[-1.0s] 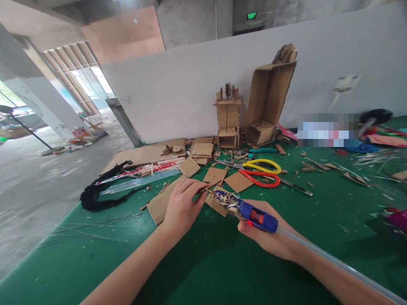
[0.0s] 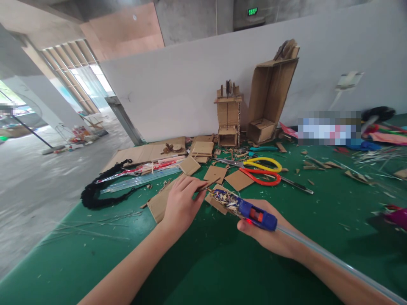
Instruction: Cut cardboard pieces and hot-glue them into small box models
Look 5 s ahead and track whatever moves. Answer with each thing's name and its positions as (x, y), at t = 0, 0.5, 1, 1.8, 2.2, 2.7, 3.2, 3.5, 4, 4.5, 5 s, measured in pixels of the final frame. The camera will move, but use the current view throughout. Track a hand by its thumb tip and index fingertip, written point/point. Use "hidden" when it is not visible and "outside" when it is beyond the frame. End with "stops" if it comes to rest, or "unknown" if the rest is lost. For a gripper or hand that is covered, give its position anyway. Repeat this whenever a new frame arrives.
blue hot glue gun: (250, 211) (251, 205) (254, 198) (255, 198) (251, 203) (247, 211) (273, 184) (272, 182) (272, 181) (270, 181) (267, 181)
small cardboard square: (202, 186) (202, 186) (200, 185) (199, 185) (200, 185) (199, 188) (200, 183) (202, 183) (212, 181) stops
left hand: (204, 188)/(207, 185) (204, 188)/(205, 185) (202, 187)/(203, 185) (203, 187)/(203, 185) (203, 188)/(204, 186) (201, 189)/(205, 186) (199, 185)/(198, 173) (201, 181)/(201, 170) (210, 178)/(218, 168) (211, 181)/(219, 170) (212, 182)/(218, 172)
right hand: (233, 223)/(245, 224) (234, 218)/(249, 219) (236, 206)/(248, 212) (236, 205)/(247, 211) (233, 213)/(249, 218) (229, 221)/(247, 225) (255, 185)/(248, 193) (255, 181)/(248, 193) (255, 181)/(249, 193) (253, 182)/(248, 195) (252, 180)/(246, 189)

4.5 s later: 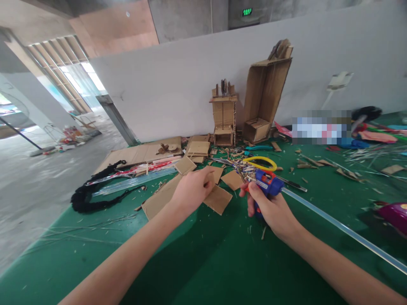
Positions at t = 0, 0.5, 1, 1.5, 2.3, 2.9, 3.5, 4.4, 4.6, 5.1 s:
blue hot glue gun: (265, 180) (262, 181) (262, 181) (267, 178) (295, 170) (311, 172) (267, 203) (287, 184) (281, 177) (252, 195)
small cardboard square: (209, 183) (208, 184) hidden hidden hidden (202, 189) stops
small cardboard square: (232, 180) (232, 180) (232, 180) (232, 180) (239, 182) (232, 161) (200, 162) (215, 166) (221, 172) (213, 164)
left hand: (207, 182)/(215, 170) (207, 183)/(213, 172) (208, 182)/(213, 175) (208, 183)/(213, 173) (244, 181)/(234, 172) (234, 174)/(235, 143) (206, 145)/(199, 156) (206, 163)/(216, 163) (206, 170)/(221, 181) (205, 166)/(213, 163)
right hand: (248, 182)/(243, 195) (247, 180)/(242, 189) (246, 178)/(242, 189) (252, 175)/(246, 184) (278, 163)/(270, 171) (291, 162)/(278, 169) (240, 209)/(244, 204) (261, 183)/(256, 185) (262, 174)/(260, 182) (262, 199)/(253, 187)

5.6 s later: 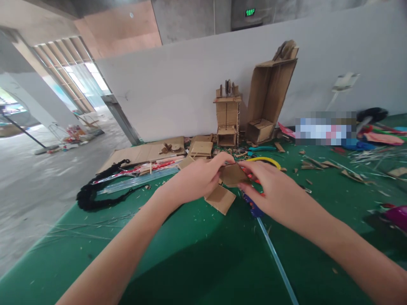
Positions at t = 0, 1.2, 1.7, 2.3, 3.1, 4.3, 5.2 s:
small cardboard square: (233, 175) (225, 185) (225, 185) (225, 184) (225, 184) (198, 145) (214, 152)
left hand: (218, 172)/(231, 163) (211, 180)/(211, 185) (212, 181)/(210, 185) (211, 181)/(209, 185) (213, 181)/(210, 183) (193, 146)/(193, 136) (210, 150)/(206, 150)
right hand: (243, 181)/(240, 169) (233, 187)/(230, 180) (234, 187)/(231, 180) (233, 187)/(231, 180) (234, 187)/(230, 179) (279, 199)/(254, 183) (248, 210)/(243, 202)

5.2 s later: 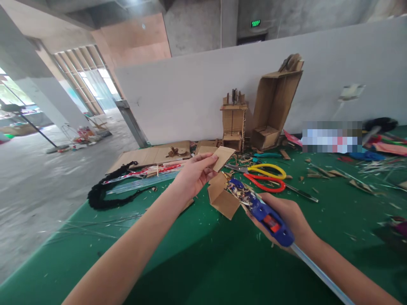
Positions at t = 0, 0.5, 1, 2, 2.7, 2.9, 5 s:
blue hot glue gun: (262, 213) (260, 213) (261, 211) (267, 205) (275, 194) (270, 199) (269, 212)
left hand: (218, 156)/(214, 156) (219, 157)/(217, 156) (220, 158)/(218, 157) (221, 159)/(220, 158) (221, 159)/(221, 159) (220, 160)/(220, 159) (221, 160)/(224, 161)
right hand: (254, 215)/(249, 207) (256, 212)/(253, 211) (257, 212)/(256, 213) (259, 206)/(257, 204) (264, 196)/(263, 195) (258, 202)/(261, 201) (262, 209)/(264, 211)

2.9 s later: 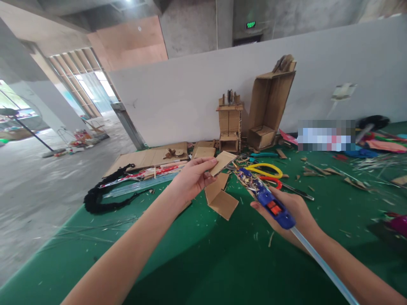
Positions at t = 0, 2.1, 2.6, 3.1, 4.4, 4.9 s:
blue hot glue gun: (266, 199) (265, 211) (264, 210) (269, 202) hidden (279, 198)
left hand: (215, 161)/(215, 160) (216, 161)/(219, 162) (220, 163)/(221, 165) (220, 165)/(223, 166) (217, 163)/(220, 160) (220, 163)/(219, 158)
right hand: (254, 202)/(257, 201) (257, 209)/(260, 210) (258, 208)/(262, 213) (262, 204)/(263, 205) unknown

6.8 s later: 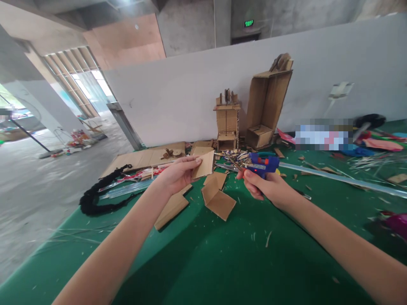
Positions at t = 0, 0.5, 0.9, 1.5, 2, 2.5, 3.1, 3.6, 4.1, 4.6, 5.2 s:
blue hot glue gun: (259, 164) (258, 169) (257, 172) (256, 174) (256, 176) (257, 174) (255, 179) (254, 182) (258, 177) (256, 179) (259, 176)
right hand: (243, 170)/(240, 178) (241, 175)/(246, 184) (239, 176)/(246, 185) (236, 180)/(247, 191) (236, 184)/(249, 199) (238, 180)/(241, 188) (234, 189)/(245, 198) (234, 193)/(247, 204) (236, 185)/(243, 195) (235, 188)/(241, 197) (239, 183)/(239, 191)

